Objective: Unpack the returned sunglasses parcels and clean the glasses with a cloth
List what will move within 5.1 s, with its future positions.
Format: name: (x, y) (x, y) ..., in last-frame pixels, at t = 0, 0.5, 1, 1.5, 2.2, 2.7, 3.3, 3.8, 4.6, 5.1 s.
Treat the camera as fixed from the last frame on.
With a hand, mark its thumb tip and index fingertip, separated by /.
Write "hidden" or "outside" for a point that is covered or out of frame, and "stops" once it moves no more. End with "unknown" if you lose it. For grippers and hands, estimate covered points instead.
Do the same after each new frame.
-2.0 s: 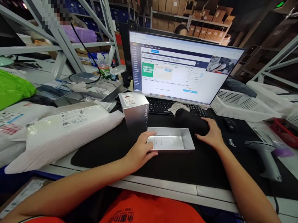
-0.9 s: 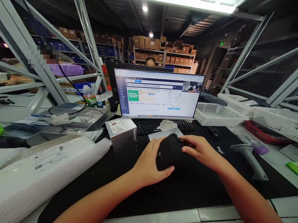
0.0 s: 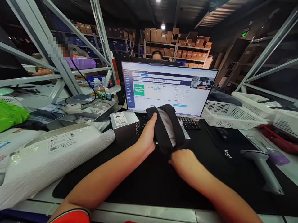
black zippered glasses case: (167, 130) (160, 146) (155, 169) (162, 182) stops
grey drawstring pouch: (168, 126) (166, 140) (168, 140) (183, 135) (173, 139) (165, 129) (170, 140) (169, 150) (153, 151) (153, 151)
red sports sunglasses: hidden hidden hidden hidden hidden hidden hidden (223, 111) (167, 143) (142, 121)
left hand: (157, 112)/(165, 116) (167, 160)/(160, 142) (156, 169)/(162, 176) (153, 192)/(155, 169) (162, 183)/(160, 155) (157, 141)/(157, 129) (163, 148)/(162, 135) (151, 148)/(160, 145) (157, 145)/(163, 136) (141, 124)/(138, 120)

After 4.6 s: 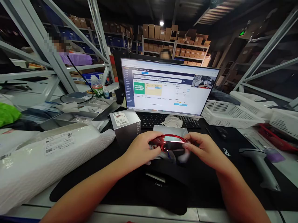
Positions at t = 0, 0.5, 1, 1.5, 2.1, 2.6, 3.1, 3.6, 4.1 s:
red sports sunglasses: (169, 144) (145, 121) (156, 122) (167, 123) (155, 115) (162, 121) (160, 122) (171, 128) (172, 126)
light grey cleaning cloth: (172, 122) (172, 122) (172, 122) (172, 122) (171, 121) (199, 125) (166, 138) (175, 128) (168, 133)
left hand: (159, 146)/(165, 136) (144, 125)/(141, 120) (152, 126)/(150, 122) (166, 127)/(165, 121) (154, 118)/(152, 112) (156, 125)/(159, 118) (159, 129)/(159, 114) (165, 137)/(170, 118) (166, 137)/(169, 118)
right hand: (183, 142)/(183, 145) (196, 130)/(196, 133) (193, 137)/(191, 131) (179, 136)/(176, 134) (179, 114)/(178, 113) (199, 116)/(200, 120) (171, 135)/(167, 141) (176, 127)/(189, 141) (169, 131)/(186, 139)

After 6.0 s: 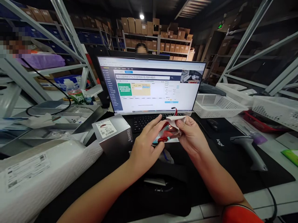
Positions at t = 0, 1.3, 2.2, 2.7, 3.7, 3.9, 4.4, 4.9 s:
red sports sunglasses: (168, 132) (162, 151) (164, 150) (165, 147) (163, 146) (164, 147) (166, 147) (167, 148)
light grey cleaning cloth: (176, 121) (162, 154) (182, 164) (180, 160) (173, 149) (165, 149) (167, 159) (179, 160)
left hand: (158, 138)/(166, 121) (161, 145)/(165, 141) (158, 145)/(161, 140) (159, 144)/(162, 137) (158, 143)/(162, 138) (160, 145)/(165, 139) (165, 147)/(169, 144) (154, 141)/(159, 134)
right hand: (175, 120)/(187, 127) (164, 149)/(183, 151) (184, 165)/(202, 155) (174, 159)/(195, 151) (168, 149)/(193, 147) (163, 147)/(187, 148) (163, 158)/(183, 150) (183, 163)/(199, 150)

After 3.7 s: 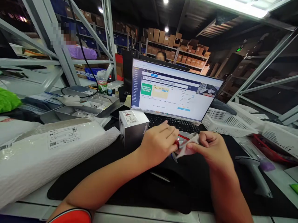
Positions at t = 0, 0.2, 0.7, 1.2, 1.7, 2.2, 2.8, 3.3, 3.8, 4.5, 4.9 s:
red sports sunglasses: (180, 142) (181, 143) (182, 143) (184, 143) (180, 142) (177, 141) (190, 129) (196, 138) (184, 139) (185, 140) (187, 132)
light grey cleaning cloth: (188, 146) (180, 145) (182, 154) (192, 156) (181, 151) (186, 153) (191, 138) (198, 147) (190, 135) (192, 131) (184, 139)
left hand: (177, 138)/(181, 134) (178, 140)/(183, 136) (181, 143)/(185, 141) (172, 136)/(178, 130) (179, 140)/(184, 136) (171, 132)/(176, 126) (169, 137)/(176, 124) (184, 152)/(193, 142) (179, 145)/(185, 138) (178, 141)/(181, 140) (180, 141)/(180, 137)
right hand: (184, 145)/(206, 149) (179, 143)/(199, 149) (179, 151)/(196, 150) (197, 158)/(211, 153) (183, 148)/(201, 152) (188, 151)/(209, 154) (194, 138)/(208, 147) (193, 139)/(214, 150) (187, 131)/(199, 140) (196, 126)/(207, 136) (183, 137)/(198, 147)

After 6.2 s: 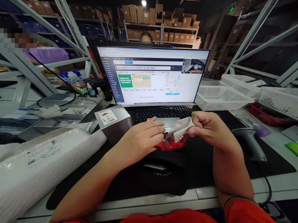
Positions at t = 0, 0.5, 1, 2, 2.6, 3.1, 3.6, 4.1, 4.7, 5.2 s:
light grey cleaning cloth: (181, 128) (186, 113) (170, 140) (179, 140) (181, 139) (186, 131) (178, 129) (171, 141) (180, 141) (188, 110)
right hand: (184, 129)/(203, 128) (190, 107)/(189, 110) (172, 147)/(173, 154) (183, 147)/(200, 136) (182, 142)/(198, 137) (188, 136)/(203, 128) (181, 133)/(200, 133) (171, 145)/(185, 144) (186, 146)/(202, 137) (194, 105)/(193, 109)

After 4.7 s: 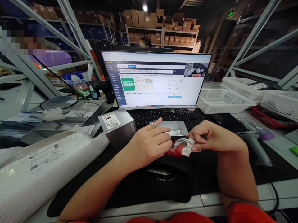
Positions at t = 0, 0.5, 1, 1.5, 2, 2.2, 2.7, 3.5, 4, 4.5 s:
red sports sunglasses: (175, 148) (174, 145) (175, 147) (176, 149) (172, 144) (172, 143) (172, 142) (171, 149) (172, 145) (173, 148)
light grey cleaning cloth: (185, 146) (192, 115) (203, 116) (199, 123) (210, 118) (216, 129) (195, 115) (172, 153) (182, 147) (182, 149)
left hand: (171, 147)/(169, 147) (166, 146)/(164, 143) (163, 149)/(163, 147) (165, 151)/(164, 147) (163, 147)/(161, 141) (163, 146)/(160, 140) (164, 146)/(163, 139) (166, 140)/(162, 145) (165, 142)/(162, 142) (166, 146)/(164, 147)
right hand: (192, 152)/(208, 142) (199, 110)/(198, 114) (201, 112)/(201, 114) (204, 110)/(201, 112) (215, 107)/(218, 110) (224, 113)/(225, 116) (211, 104)/(207, 113) (175, 147)/(181, 148) (187, 145)/(198, 141) (182, 152)/(197, 143)

